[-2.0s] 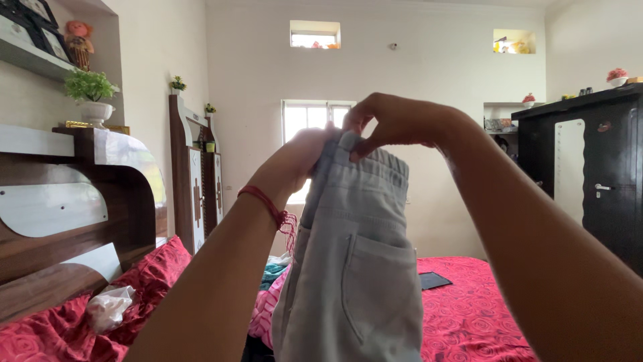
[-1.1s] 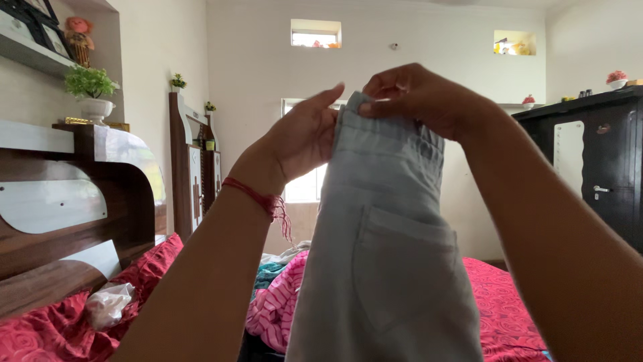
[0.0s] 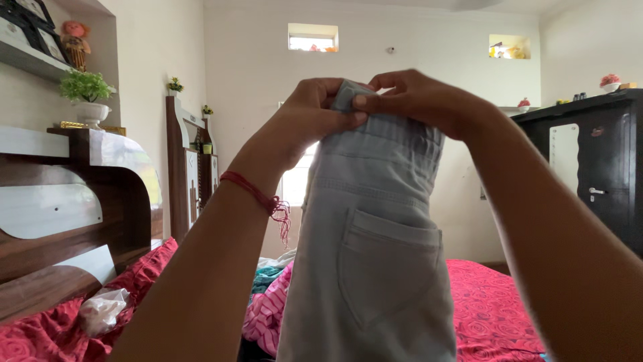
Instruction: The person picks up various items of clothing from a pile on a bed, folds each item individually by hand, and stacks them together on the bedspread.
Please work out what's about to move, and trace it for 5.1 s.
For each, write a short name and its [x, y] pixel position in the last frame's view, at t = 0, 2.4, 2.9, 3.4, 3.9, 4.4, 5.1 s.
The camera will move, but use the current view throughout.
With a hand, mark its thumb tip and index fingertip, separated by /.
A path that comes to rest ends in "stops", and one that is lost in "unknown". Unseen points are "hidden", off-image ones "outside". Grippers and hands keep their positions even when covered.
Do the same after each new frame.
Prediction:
light blue jogger jeans: [370, 231] hidden [447, 226] [420, 227] [449, 234] [434, 232] [373, 215]
left hand: [362, 120]/[364, 99] [325, 242]/[331, 238] [386, 227]/[383, 226] [338, 184]/[339, 178] [380, 243]/[388, 242] [371, 231]/[363, 234] [349, 157]/[332, 170]

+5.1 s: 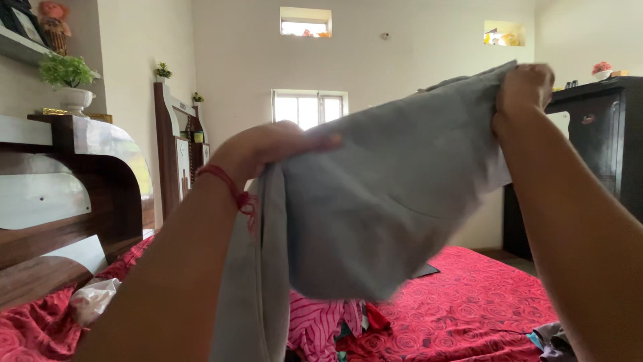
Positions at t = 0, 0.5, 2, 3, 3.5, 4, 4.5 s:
light blue jogger jeans: [362, 201] [374, 220] [371, 227] [348, 231] [374, 222] [340, 222] [328, 235]
left hand: [335, 141]/[319, 155] [332, 100]/[354, 120] [283, 96]/[325, 119] [294, 96]/[314, 106] [324, 111]/[326, 109] [318, 81]/[323, 84] [287, 94]/[267, 98]
right hand: [520, 74]/[518, 73] [429, 180]/[427, 187] [374, 82]/[364, 97] [366, 107]/[360, 115] [383, 86]/[383, 95] [379, 81]/[360, 87] [351, 98]/[358, 104]

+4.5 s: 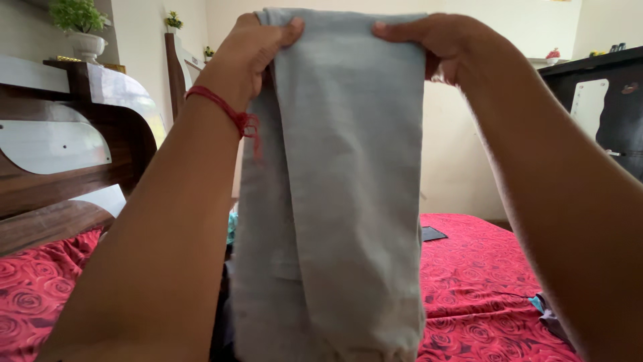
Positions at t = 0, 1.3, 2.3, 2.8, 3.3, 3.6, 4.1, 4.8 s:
light blue jogger jeans: [340, 186] [353, 175] [369, 157] [356, 177] [357, 184] [352, 173] [349, 210] [356, 164]
left hand: [302, 24]/[279, 31] outside/[259, 9] [341, 103]/[350, 99] [326, 83]/[339, 88] [317, 45]/[325, 56] [304, 49]/[308, 61] [321, 117]/[322, 111] [303, 51]/[317, 46]
right hand: [376, 30]/[381, 40] [395, 17]/[399, 9] [419, 20]/[412, 22] [418, 13]/[410, 17] [396, 107]/[384, 132] [424, 48]/[377, 85] [384, 122]/[378, 106] [399, 101]/[391, 79]

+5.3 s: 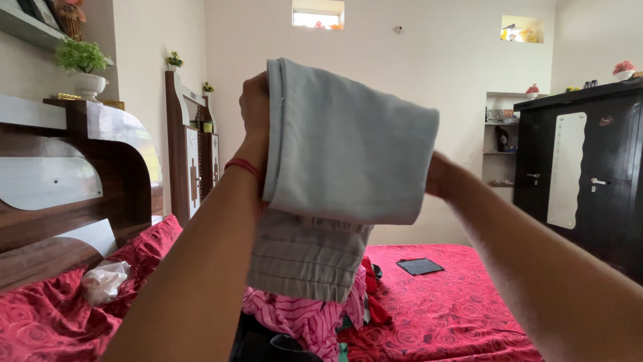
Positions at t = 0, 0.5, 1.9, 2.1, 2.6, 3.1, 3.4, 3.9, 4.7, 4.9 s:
light blue jogger jeans: [340, 176] [368, 154] [309, 203] [311, 203] [314, 184] [363, 142] [372, 154] [363, 183] [443, 256] [484, 292]
left hand: [285, 84]/[287, 99] [292, 90]/[304, 99] [287, 115]/[290, 109] [289, 109]/[289, 101] [334, 109]/[317, 88] [304, 127]/[335, 139] [325, 132]/[339, 140] [321, 158]/[332, 166] [408, 222]/[413, 237] [450, 262]/[448, 271]
right hand: [393, 171]/[386, 161] [398, 102]/[386, 93] [295, 173]/[297, 156] [288, 174]/[296, 155] [324, 136]/[325, 140] [399, 96]/[385, 103] [405, 119]/[393, 127] [382, 168]/[376, 180] [480, 245]/[476, 250] [522, 281]/[519, 284]

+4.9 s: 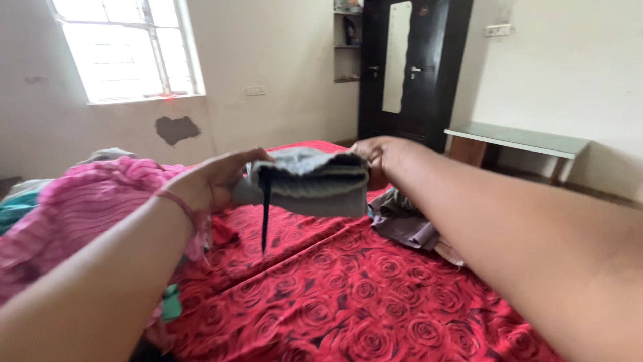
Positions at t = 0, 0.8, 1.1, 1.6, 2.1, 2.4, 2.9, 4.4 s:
light blue jogger jeans: [308, 181] [471, 170] [575, 179] [624, 256] outside outside hidden hidden
left hand: [270, 157]/[272, 168] [443, 158]/[445, 152] [530, 169]/[531, 158] [594, 259]/[590, 247] outside [619, 286]/[622, 256] [372, 185]/[373, 164] [189, 333]/[212, 288]
right hand: [341, 162]/[339, 167] [509, 155]/[531, 147] [630, 170]/outside outside outside [633, 244]/outside [390, 163]/[406, 137] [231, 253]/[249, 227]

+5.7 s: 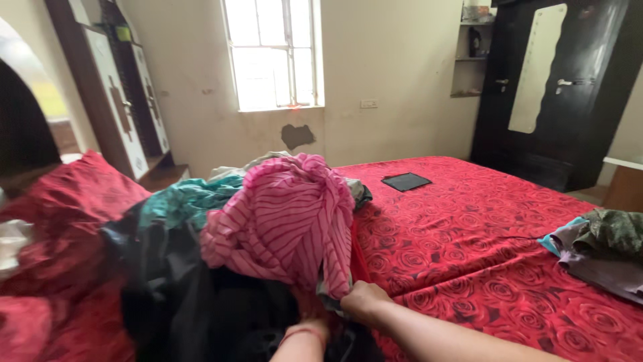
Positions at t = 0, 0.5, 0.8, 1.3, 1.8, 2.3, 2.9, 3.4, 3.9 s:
grey pants with navy trim: [332, 287] [326, 268] [309, 193] [300, 208] [251, 130] [288, 135] [329, 117] [305, 151] [298, 183]
red garment: [358, 256] [371, 276] [373, 187] [441, 121] hidden hidden hidden hidden hidden
left hand: [331, 322]/[325, 300] [322, 226]/[320, 220] [314, 159]/[321, 164] [270, 136]/[274, 151] outside outside [226, 91]/[234, 46] [197, 33]/[213, 4] [278, 21]/[284, 30]
right hand: [347, 299]/[353, 298] [340, 244]/[338, 251] [325, 79]/[318, 90] outside/[372, 18] [309, 83]/[291, 87] outside outside [290, 95]/[284, 121] [312, 43]/[300, 43]

